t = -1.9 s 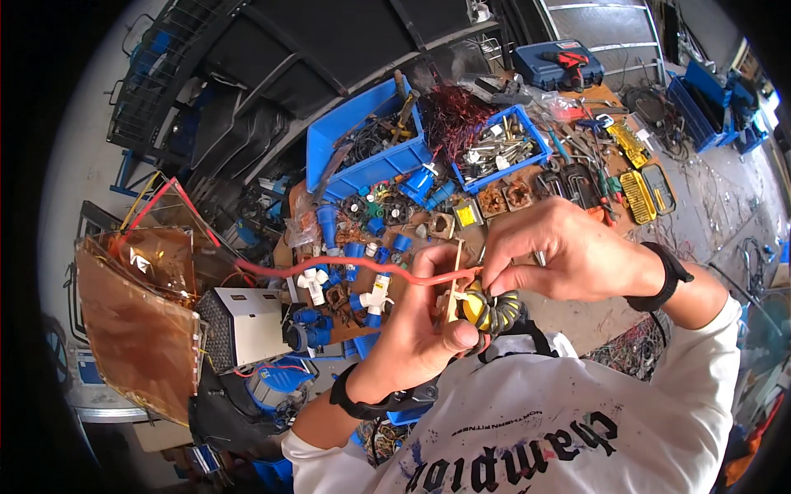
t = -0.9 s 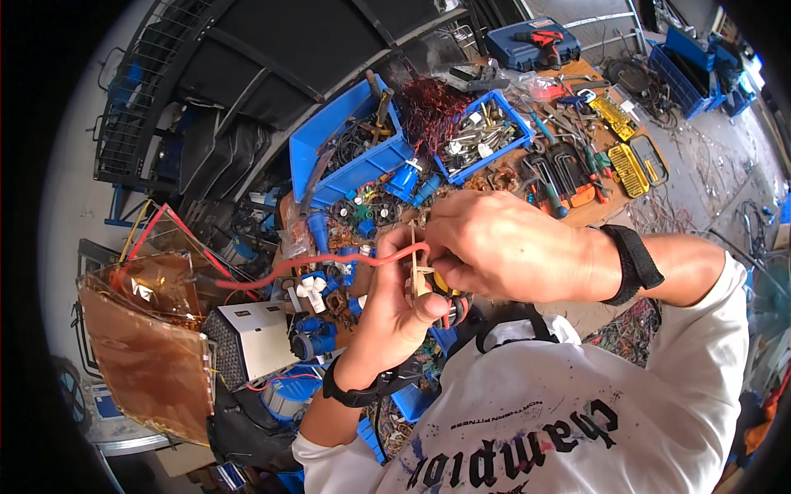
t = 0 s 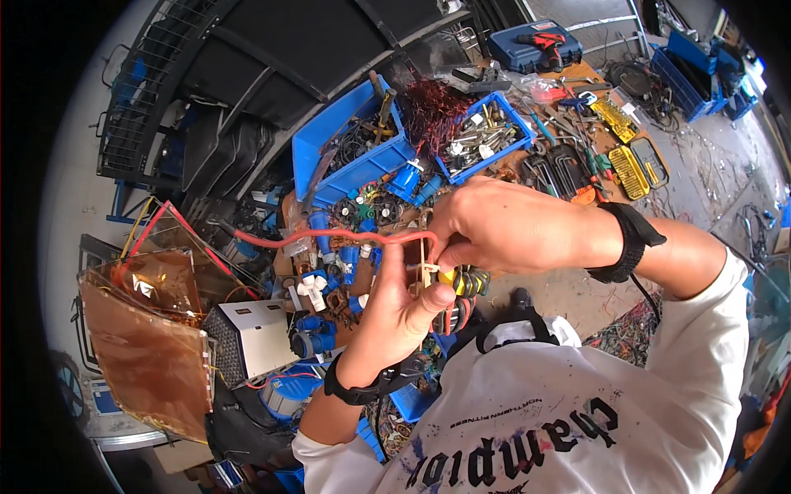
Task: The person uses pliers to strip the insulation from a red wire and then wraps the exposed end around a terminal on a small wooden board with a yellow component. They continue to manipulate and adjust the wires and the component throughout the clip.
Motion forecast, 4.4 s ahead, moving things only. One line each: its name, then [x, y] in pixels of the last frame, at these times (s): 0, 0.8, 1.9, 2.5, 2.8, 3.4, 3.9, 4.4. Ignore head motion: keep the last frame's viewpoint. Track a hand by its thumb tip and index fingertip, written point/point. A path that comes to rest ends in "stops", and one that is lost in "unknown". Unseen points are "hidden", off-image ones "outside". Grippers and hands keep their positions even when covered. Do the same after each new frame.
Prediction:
board with wire-wound coils and red cable: [447, 287] [435, 276] [426, 279] [423, 285] [421, 281] [418, 293] stops
left hand: [448, 288]/[431, 224] [432, 273]/[423, 233] [389, 252]/[419, 229] [385, 251]/[413, 221] [385, 246]/[408, 224] [392, 277]/[406, 236] [388, 297]/[410, 245] [379, 276]/[412, 243]
right hand: [448, 263]/[447, 252] [449, 252]/[449, 237] [421, 256]/[437, 261] [414, 273]/[430, 277] [417, 250]/[431, 270] [453, 278]/[434, 259] [469, 271]/[451, 256] [464, 266]/[457, 263]

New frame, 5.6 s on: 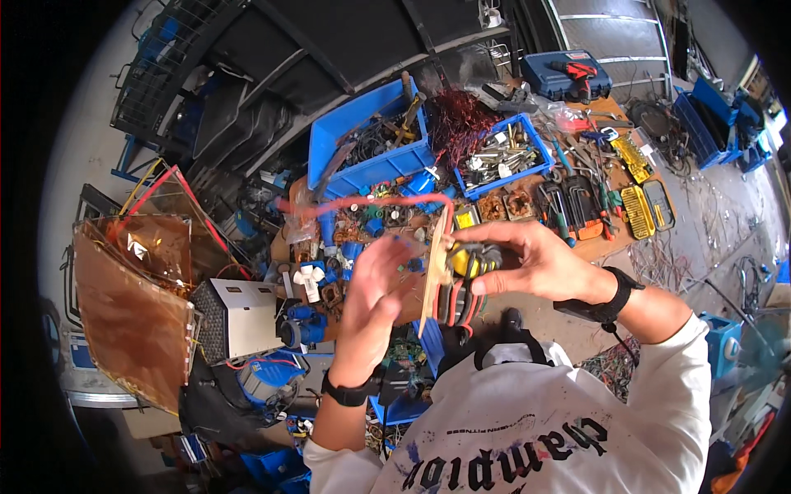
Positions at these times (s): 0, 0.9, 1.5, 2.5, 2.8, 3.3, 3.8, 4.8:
board with wire-wound coils and red cable: [452, 272] [364, 258] [302, 293] [286, 300] [290, 295] [290, 286] [298, 280] [294, 293]
left hand: [395, 305]/[395, 241] [337, 275]/[374, 258] [279, 302]/[319, 295] [281, 313]/[302, 293] [294, 314]/[298, 281] [281, 294]/[303, 275] [307, 291]/[299, 270] [279, 305]/[290, 280]
right hand: [474, 293]/[455, 241] [403, 271]/[396, 218] [349, 297]/[338, 290] [306, 322]/[300, 310] [300, 318]/[298, 297] [305, 317]/[309, 312] [312, 306]/[309, 288] [334, 358]/[329, 355]

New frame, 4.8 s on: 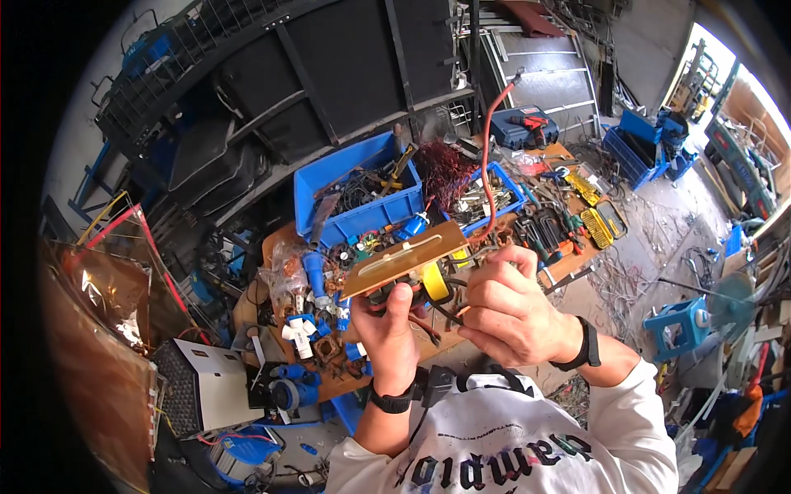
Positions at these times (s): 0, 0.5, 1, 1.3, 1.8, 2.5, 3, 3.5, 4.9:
board with wire-wound coils and red cable: [414, 269] [419, 260] [413, 267] [412, 262] [421, 256] [422, 265] [411, 255] stops
left hand: [395, 285]/[387, 268] [426, 281]/[411, 263] [418, 278]/[411, 261] [409, 270]/[405, 255] [414, 266]/[417, 248] [417, 275]/[429, 258] [412, 267]/[413, 252] [401, 265]/[411, 254] [401, 258]/[409, 247]
right hand: [464, 333]/[471, 323] [463, 286]/[473, 264] [453, 275]/[453, 284] [449, 281]/[457, 293] [460, 285]/[459, 281] [463, 255]/[452, 271] [492, 237]/[481, 257] [442, 283]/[438, 259] [466, 265]/[456, 254]

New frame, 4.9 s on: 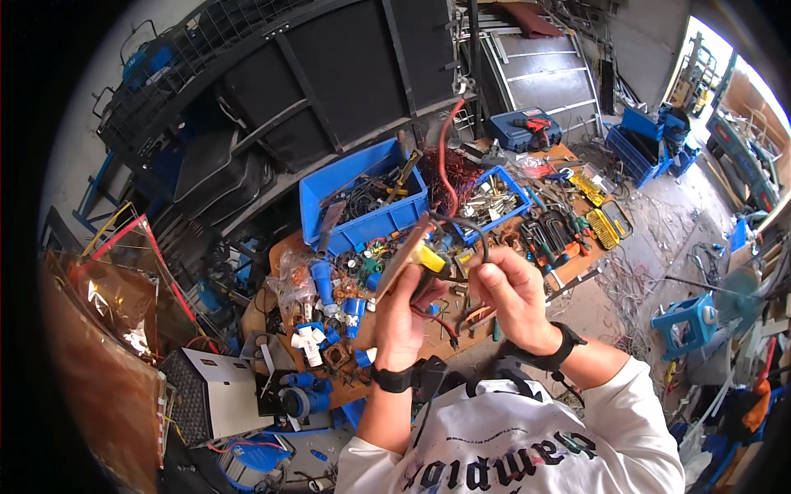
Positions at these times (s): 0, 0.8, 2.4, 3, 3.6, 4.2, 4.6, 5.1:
board with wire-wound coils and red cable: [418, 262] [426, 278] [423, 284] [419, 273] [415, 282] [426, 300] [431, 305] [438, 330]
left hand: [412, 266]/[420, 255] [411, 287]/[425, 268] [426, 303]/[428, 280] [427, 281]/[424, 271] [396, 282]/[417, 275] [390, 292]/[430, 285] [384, 299]/[441, 285] [374, 327]/[443, 300]
right hand: [478, 273]/[467, 262] [444, 294]/[454, 250] [449, 302]/[457, 308] [445, 290]/[448, 303] [452, 300]/[457, 284] [439, 284]/[443, 278] [462, 303]/[462, 288] [468, 338]/[467, 321]

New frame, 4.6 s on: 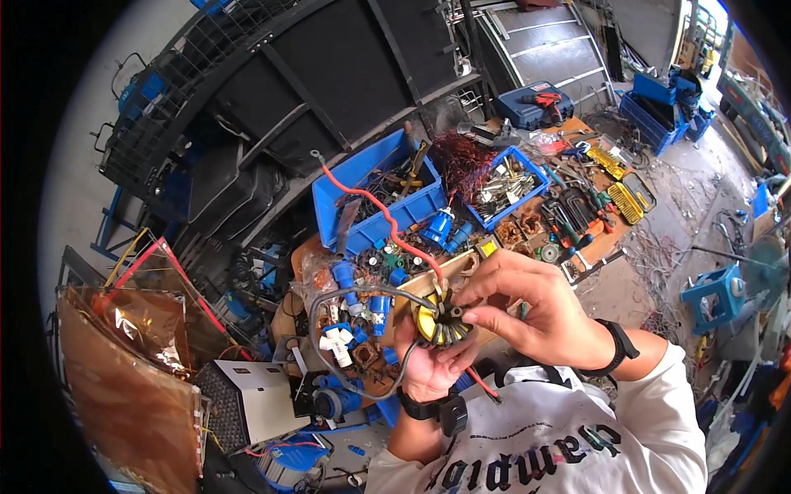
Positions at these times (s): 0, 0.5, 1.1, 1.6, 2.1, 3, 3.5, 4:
board with wire-wound coils and red cable: [440, 316] [449, 341] [449, 344] [450, 340] [447, 333] [444, 310] [443, 312] [449, 315]
left hand: [395, 310]/[453, 290] [385, 340]/[455, 305] [405, 349]/[449, 308] [401, 341]/[456, 314] [416, 333]/[453, 315] [434, 323]/[437, 292] [428, 323]/[447, 299] [422, 324]/[450, 306]
right hand: [468, 316]/[467, 301] [479, 350]/[477, 334] [482, 344]/[484, 335] [474, 335]/[481, 328] [472, 326]/[478, 319] [476, 309]/[480, 290] [479, 313]/[485, 304] [475, 301]/[477, 308]

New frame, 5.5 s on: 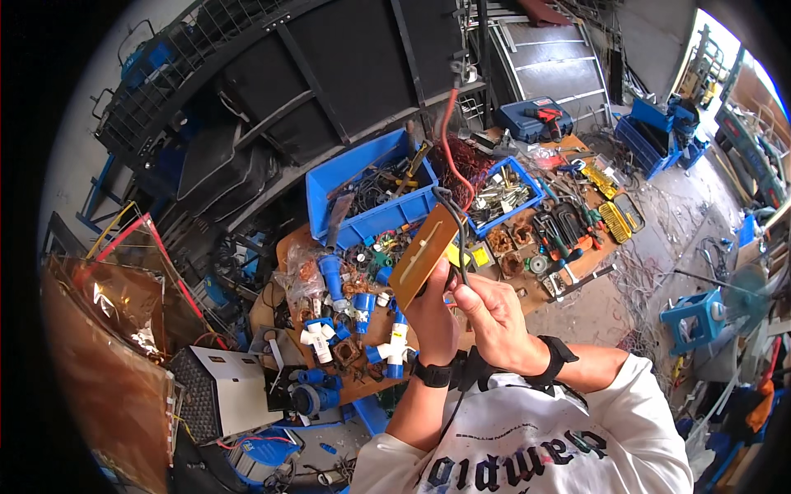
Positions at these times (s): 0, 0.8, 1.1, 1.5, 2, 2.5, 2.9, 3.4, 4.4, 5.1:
board with wire-wound coils and red cable: [435, 257] [441, 267] [466, 275] [469, 286] [456, 277] [522, 273] [598, 237] [614, 240] [628, 250] [624, 249]
left hand: [441, 263]/[434, 254] [422, 268]/[439, 256] [430, 276]/[459, 271] [418, 281]/[462, 282] [402, 276]/[455, 258] [468, 265]/[501, 247] [551, 261]/[516, 252] [602, 257]/[590, 251] [622, 227]/[605, 248] [613, 255]/[601, 252]
right hand: [455, 291]/[445, 292] [547, 245]/[521, 251] [494, 259]/[485, 255] [507, 240]/[495, 258] [473, 323]/[494, 235] [512, 313]/[525, 244] [586, 269]/[593, 222] [605, 269]/[612, 209] [613, 290]/[626, 238] [610, 279]/[622, 232]

